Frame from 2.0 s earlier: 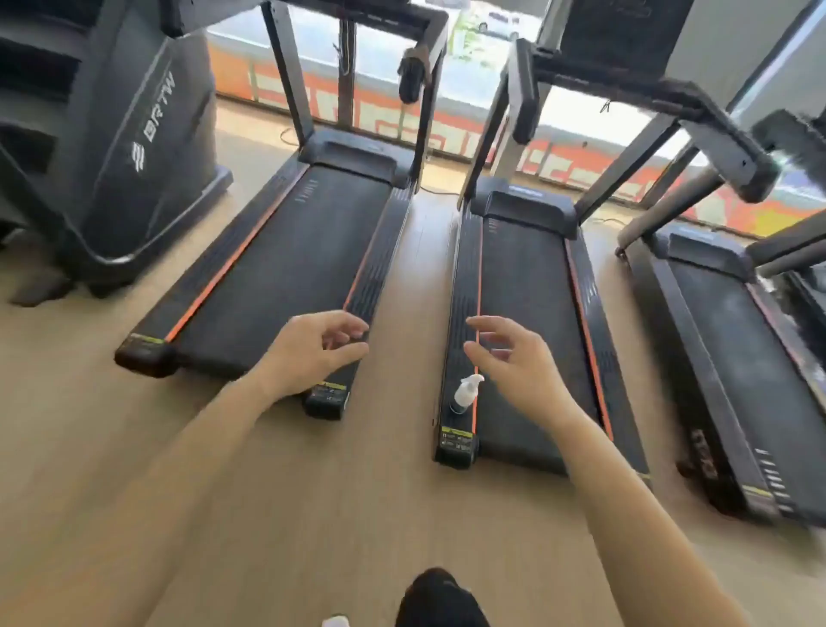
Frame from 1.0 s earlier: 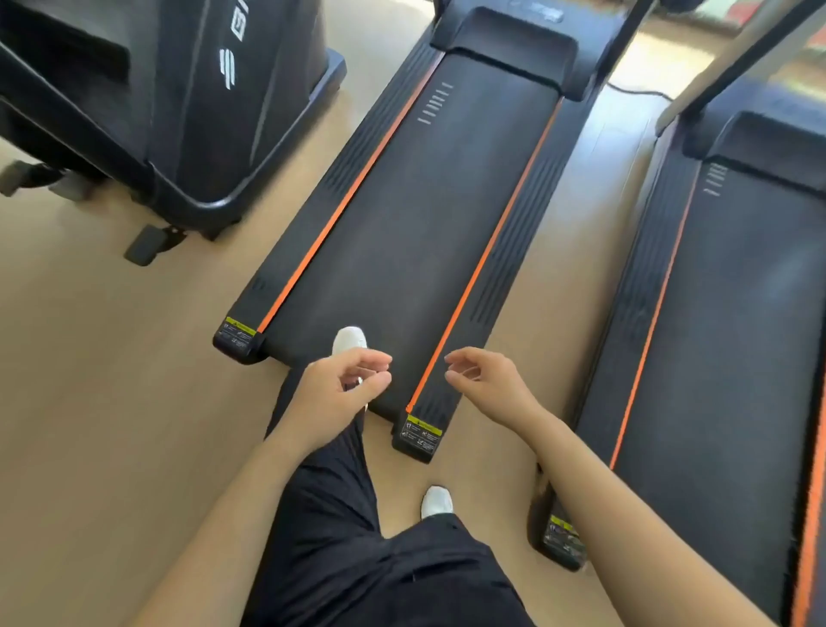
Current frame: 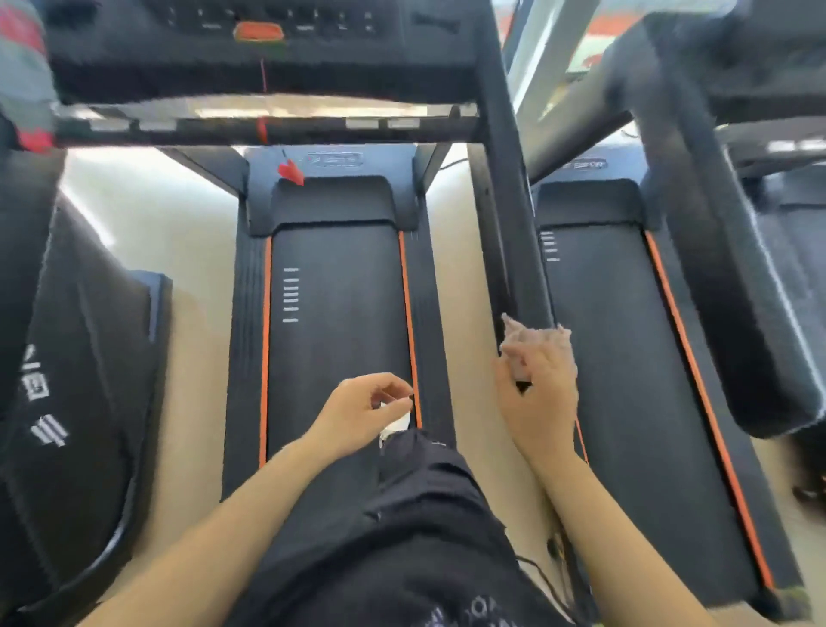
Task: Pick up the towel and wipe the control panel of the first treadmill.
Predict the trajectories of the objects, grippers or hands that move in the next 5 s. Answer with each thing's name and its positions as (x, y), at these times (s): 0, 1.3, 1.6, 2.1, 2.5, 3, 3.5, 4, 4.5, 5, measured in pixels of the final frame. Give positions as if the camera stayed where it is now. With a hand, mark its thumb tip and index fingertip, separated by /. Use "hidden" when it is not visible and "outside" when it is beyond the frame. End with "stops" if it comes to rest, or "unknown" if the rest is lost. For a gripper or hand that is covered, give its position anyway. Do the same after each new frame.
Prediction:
small pink towel: (537, 346) outside outside outside outside outside outside outside outside outside
left hand: (406, 403)/(412, 400) outside outside outside outside outside outside outside outside outside
right hand: (503, 359)/(503, 348) outside outside outside outside outside outside outside outside outside

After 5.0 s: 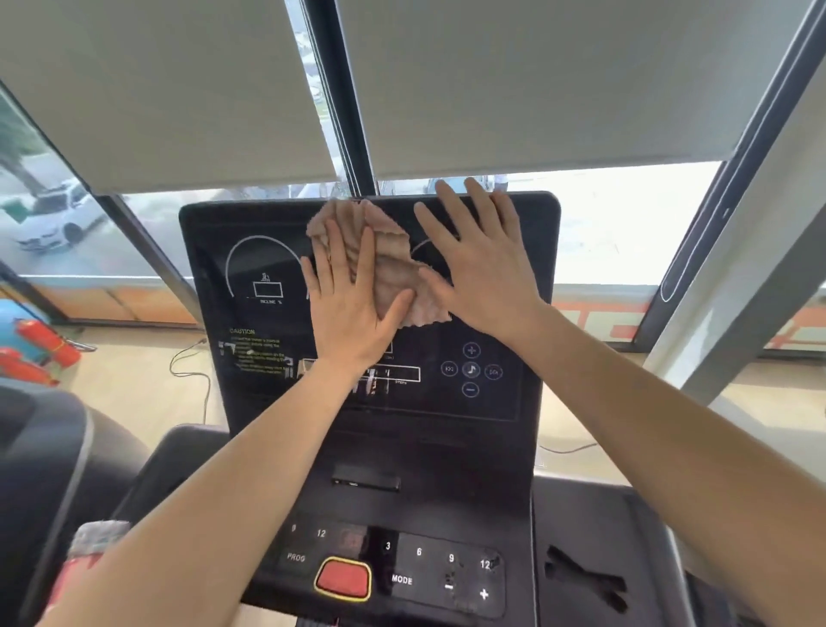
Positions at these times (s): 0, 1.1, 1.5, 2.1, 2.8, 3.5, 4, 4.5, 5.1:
small pink towel: (377, 259) (283, 246) (278, 337) (229, 261) (250, 433) (324, 434) (463, 473) (499, 516) (464, 527)
left hand: (408, 287)/(361, 228) (326, 261)/(256, 213) (315, 341)/(249, 314) (256, 267)/(191, 233) (271, 432)/(226, 405) (362, 452)/(321, 415) (510, 515)/(479, 459) (418, 535)/(431, 515) (257, 548)/(247, 510)
right hand: (424, 261)/(428, 203) (328, 240)/(341, 180) (338, 255)/(334, 192) (337, 254)/(335, 193) (339, 254)/(335, 193) (475, 390)/(474, 344) (511, 419)/(500, 379) (518, 561)/(519, 523) (435, 569)/(440, 521)

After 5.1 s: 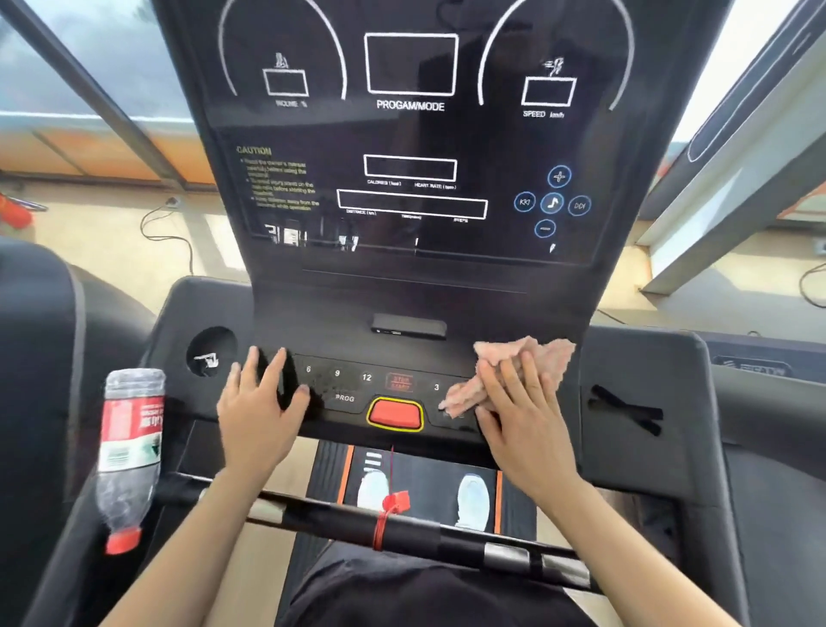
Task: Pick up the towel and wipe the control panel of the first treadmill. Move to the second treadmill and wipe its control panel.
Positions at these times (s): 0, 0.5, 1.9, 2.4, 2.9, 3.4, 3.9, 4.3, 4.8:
small pink towel: (512, 370) (339, 357) (418, 387) (609, 533) (562, 615) outside outside outside outside
left hand: (302, 390)/(283, 357) (259, 417)/(259, 376) (425, 437)/(431, 388) (577, 526)/(600, 510) (560, 626)/(572, 625) outside outside outside outside
right hand: (484, 405)/(486, 365) (317, 387)/(320, 348) (513, 508)/(561, 464) (605, 574)/(638, 535) outside outside outside outside outside

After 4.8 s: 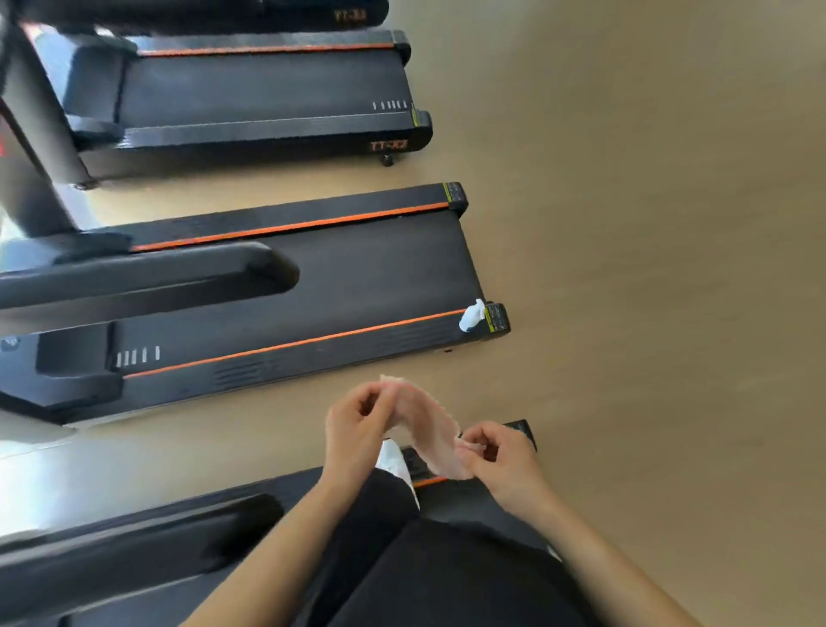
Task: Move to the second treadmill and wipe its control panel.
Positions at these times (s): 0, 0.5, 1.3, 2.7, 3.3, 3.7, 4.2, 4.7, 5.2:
small pink towel: (427, 425) (367, 222) (160, 89) outside outside outside outside outside outside
left hand: (394, 389)/(404, 396) (324, 205)/(333, 212) (134, 143)/(132, 132) outside outside outside outside outside outside
right hand: (456, 451)/(461, 455) (401, 224)/(400, 226) (147, 32)/(138, 35) outside outside outside outside outside outside

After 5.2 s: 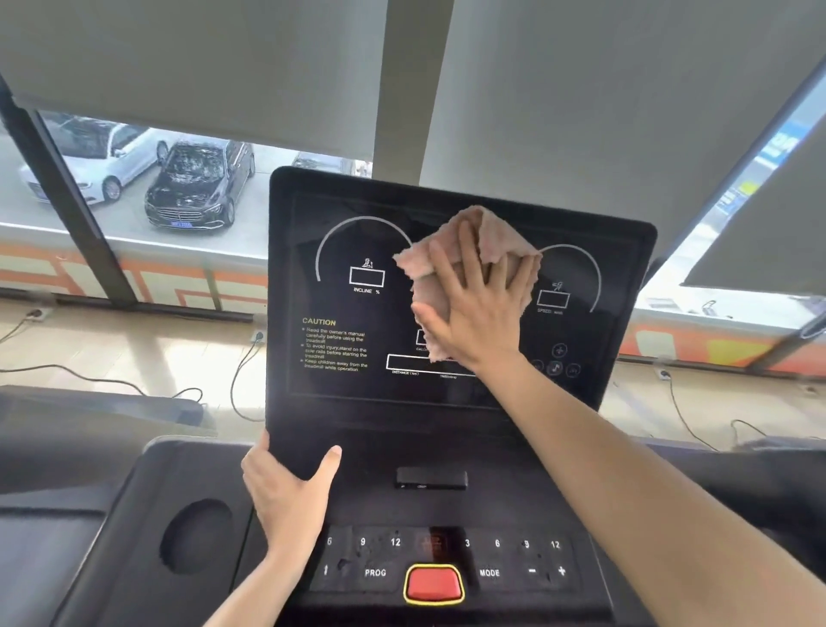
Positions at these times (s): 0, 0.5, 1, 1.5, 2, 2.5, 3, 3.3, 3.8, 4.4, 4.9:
small pink towel: (467, 271) (458, 368) (524, 240) (506, 388) (599, 246) (569, 418) (516, 451) (492, 449) (372, 433) (310, 464) (329, 485)
left hand: (336, 452)/(267, 437) (354, 433)/(265, 440) (364, 462)/(297, 416) (432, 409)/(429, 332) (428, 410)/(428, 333) (427, 404)/(428, 338) (394, 470)/(402, 424) (369, 476)/(372, 429) (289, 488)/(277, 441) (313, 510)/(314, 455) (375, 525)/(346, 468)
right hand: (417, 298)/(439, 240) (414, 389)/(427, 335) (473, 245)/(504, 199) (462, 397)/(491, 357) (553, 234)/(593, 199) (551, 422)/(592, 395) (488, 467)/(497, 424) (468, 471)/(467, 424) (342, 469)/(337, 420) (367, 468)/(359, 454) (480, 514)/(509, 477)

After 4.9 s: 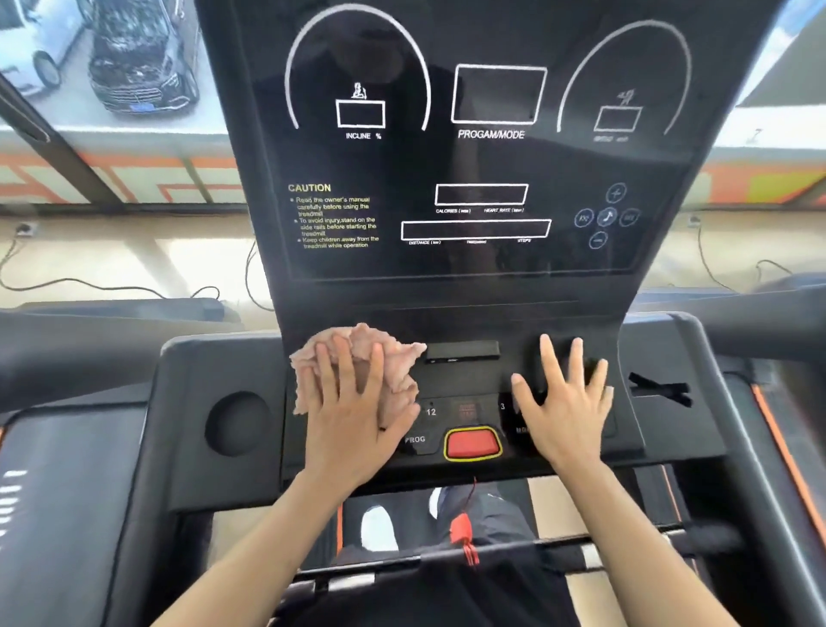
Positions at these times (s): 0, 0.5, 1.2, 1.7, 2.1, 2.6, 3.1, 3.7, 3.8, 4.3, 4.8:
small pink towel: (357, 368) (446, 353) (585, 358) (613, 407) (613, 396) (616, 420) (557, 417) (479, 425) (456, 429) (318, 448) (359, 436)
left hand: (411, 400)/(373, 350) (495, 416)/(472, 342) (614, 434)/(615, 370) (572, 440)/(599, 403) (505, 453)/(476, 387) (501, 456)/(476, 389) (472, 461)/(461, 392) (339, 492)/(277, 427) (336, 493)/(274, 427) (262, 525)/(240, 453) (286, 524)/(257, 464)
right hand: (514, 380)/(544, 342) (522, 393)/(542, 354) (635, 445)/(641, 431) (640, 448)/(648, 419) (597, 421)/(617, 378) (574, 452)/(588, 398) (500, 446)/(532, 387) (414, 465)/(449, 392) (390, 471)/(424, 393) (265, 519)/(259, 448) (327, 471)/(313, 425)

